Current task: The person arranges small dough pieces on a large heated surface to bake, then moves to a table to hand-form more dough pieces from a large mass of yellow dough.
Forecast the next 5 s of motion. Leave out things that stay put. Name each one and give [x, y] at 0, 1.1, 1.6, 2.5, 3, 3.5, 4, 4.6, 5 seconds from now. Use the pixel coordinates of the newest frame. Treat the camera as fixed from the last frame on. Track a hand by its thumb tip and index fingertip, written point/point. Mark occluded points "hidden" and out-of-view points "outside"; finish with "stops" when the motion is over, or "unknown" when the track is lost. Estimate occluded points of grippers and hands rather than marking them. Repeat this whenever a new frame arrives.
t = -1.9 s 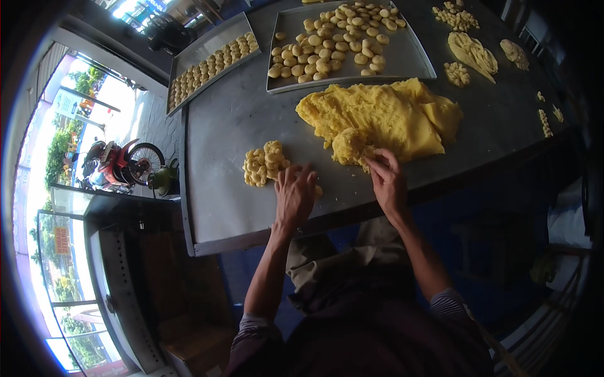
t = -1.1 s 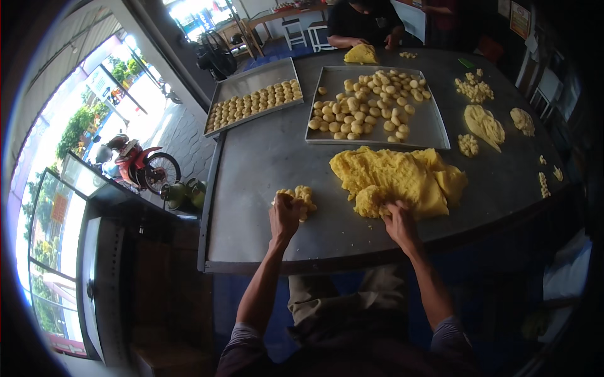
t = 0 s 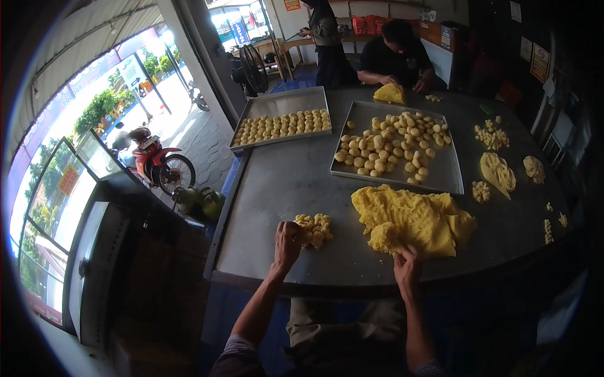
small pale dough piece: [296, 229] hidden hidden [352, 261] [352, 272] [346, 268] [342, 267] [337, 265] [338, 282]
left hand: [297, 231]/[296, 228] [354, 252]/[350, 237] [344, 247]/[339, 241] [356, 269]/[353, 267] [362, 277]/[357, 267] [347, 251]/[353, 263] [353, 263]/[353, 257] [336, 229]/[334, 231] [344, 273]/[348, 263]
right hand: [398, 256]/[398, 246] [408, 276]/[405, 261] [362, 276]/[360, 276] [360, 271]/[355, 260] [356, 273]/[356, 255] [377, 242]/[379, 229] [396, 262]/[395, 250] [395, 261]/[395, 252] [396, 265]/[397, 256]

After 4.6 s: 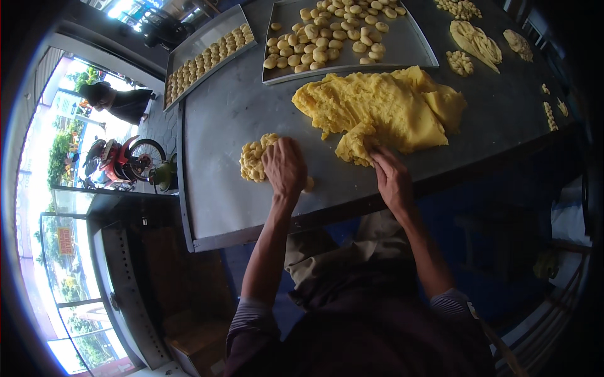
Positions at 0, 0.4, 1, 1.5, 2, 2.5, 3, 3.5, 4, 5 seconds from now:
small pale dough piece: [310, 184] [317, 204] hidden hidden hidden hidden hidden hidden hidden hidden
small pale dough piece: hidden hidden hidden hidden hidden hidden [313, 191] [336, 177] [327, 181] hidden
small lump of yellow dough: [357, 144] [360, 148] [359, 144] [363, 141] [361, 143] [351, 145] [357, 143] [357, 143] [357, 143] [370, 148]
left hand: [293, 144]/[293, 146] [318, 193]/[320, 179] [281, 141]/[274, 137] [293, 169]/[294, 162] [326, 154]/[316, 144] [318, 169]/[311, 162] [307, 186]/[303, 177] [324, 173]/[335, 168] [336, 187]/[328, 173] [310, 172]/[320, 171]
right hand: [377, 162]/[374, 152] [380, 167]/[379, 155] [381, 159]/[379, 150] [382, 158]/[381, 142] [390, 159]/[390, 140] [388, 158]/[381, 149] [365, 191]/[354, 185] [349, 184]/[341, 170] [328, 191]/[322, 184] [382, 164]/[381, 149]

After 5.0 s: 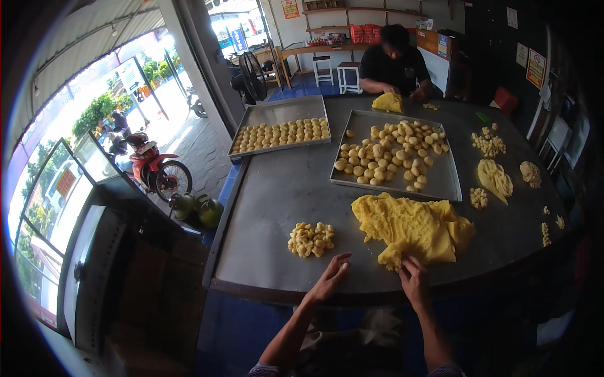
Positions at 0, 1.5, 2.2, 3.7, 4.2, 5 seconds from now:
small pale dough piece: hidden hidden [285, 221] hidden [328, 273] [349, 269]
left hand: [345, 262]/[351, 264] [327, 245]/[327, 225] [284, 222]/[279, 218] [340, 248]/[335, 238] [345, 253]/[342, 235] [334, 271]/[326, 264]
right hand: [399, 269]/[402, 258] [389, 259]/[404, 238] [393, 257]/[403, 240] [400, 264]/[400, 260] [401, 269]/[403, 253] [405, 283]/[399, 268]

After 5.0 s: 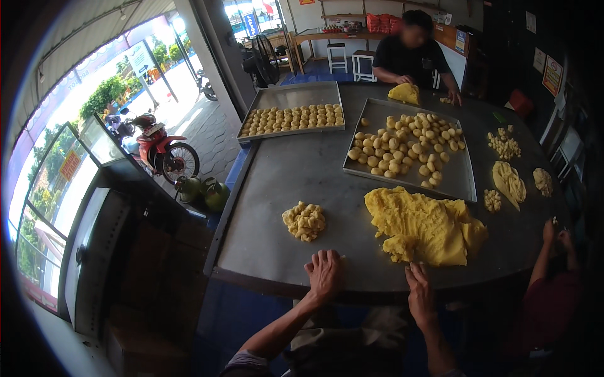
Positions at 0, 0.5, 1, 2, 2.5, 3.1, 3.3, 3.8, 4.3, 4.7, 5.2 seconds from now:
small pale dough piece: [359, 264] [376, 261] [365, 263] [376, 271] [360, 266] [339, 259] [339, 259] [356, 241] hidden hidden hidden
left hand: [343, 265]/[335, 257] [376, 260]/[376, 255] [368, 271]/[365, 260] [378, 272]/[372, 266] [356, 257]/[355, 254] [335, 252]/[333, 252] [340, 224]/[334, 227] [354, 248]/[359, 235] [298, 223]/[292, 220] [342, 265]/[335, 256] [353, 242]/[350, 232]
right hand: [415, 283]/[410, 267] [381, 266]/[381, 252] [368, 271]/[366, 264] [382, 261]/[389, 239] [403, 268]/[408, 252] [398, 266]/[403, 250] [399, 266]/[405, 249] [402, 259]/[412, 239] [397, 265]/[410, 244] [404, 263]/[407, 244] [410, 268]/[420, 248]

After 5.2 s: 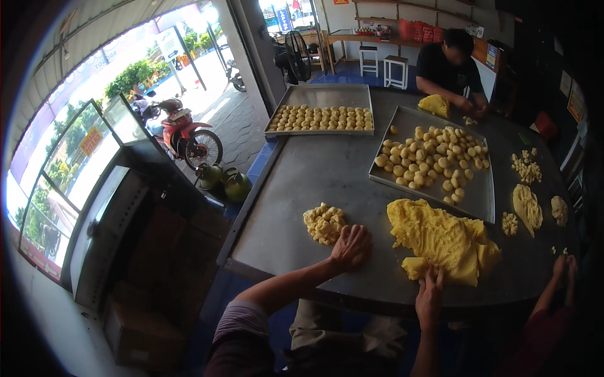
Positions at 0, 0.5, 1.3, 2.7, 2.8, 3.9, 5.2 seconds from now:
small pale dough piece: hidden hidden [350, 259] [368, 272] [367, 276] hidden hidden
small lump of yellow dough: [415, 268] [409, 257] stops
left hand: [369, 249]/[368, 239] [368, 249]/[363, 238] [347, 257]/[346, 250] [377, 282]/[374, 273] [377, 283]/[374, 274] [366, 273]/[369, 267] [426, 242]/[424, 218]
right hand: [421, 282]/[434, 263] [417, 273]/[423, 260] [426, 277]/[426, 267] [369, 283]/[371, 268] [369, 283]/[372, 266] [408, 274]/[419, 258] [409, 273]/[420, 256]

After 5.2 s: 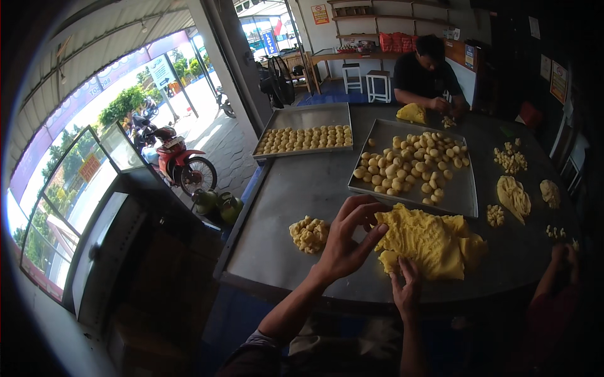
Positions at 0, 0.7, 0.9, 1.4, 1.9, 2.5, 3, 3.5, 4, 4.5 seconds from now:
left hand: [387, 236]/[386, 216] outside outside [294, 241]/[297, 226] [282, 225]/[282, 224] [283, 220]/[286, 222] [286, 242]/[289, 237] [345, 254]/[342, 247] [357, 259]/[351, 245] [346, 279]/[342, 269]
right hand: [393, 274]/[401, 257] [397, 273]/[404, 255] [395, 272]/[402, 254] [398, 270]/[402, 253] [403, 277]/[406, 261] [392, 273]/[398, 263] [395, 277]/[397, 270] [399, 282]/[403, 270] [412, 277]/[411, 269] [413, 287]/[408, 273]

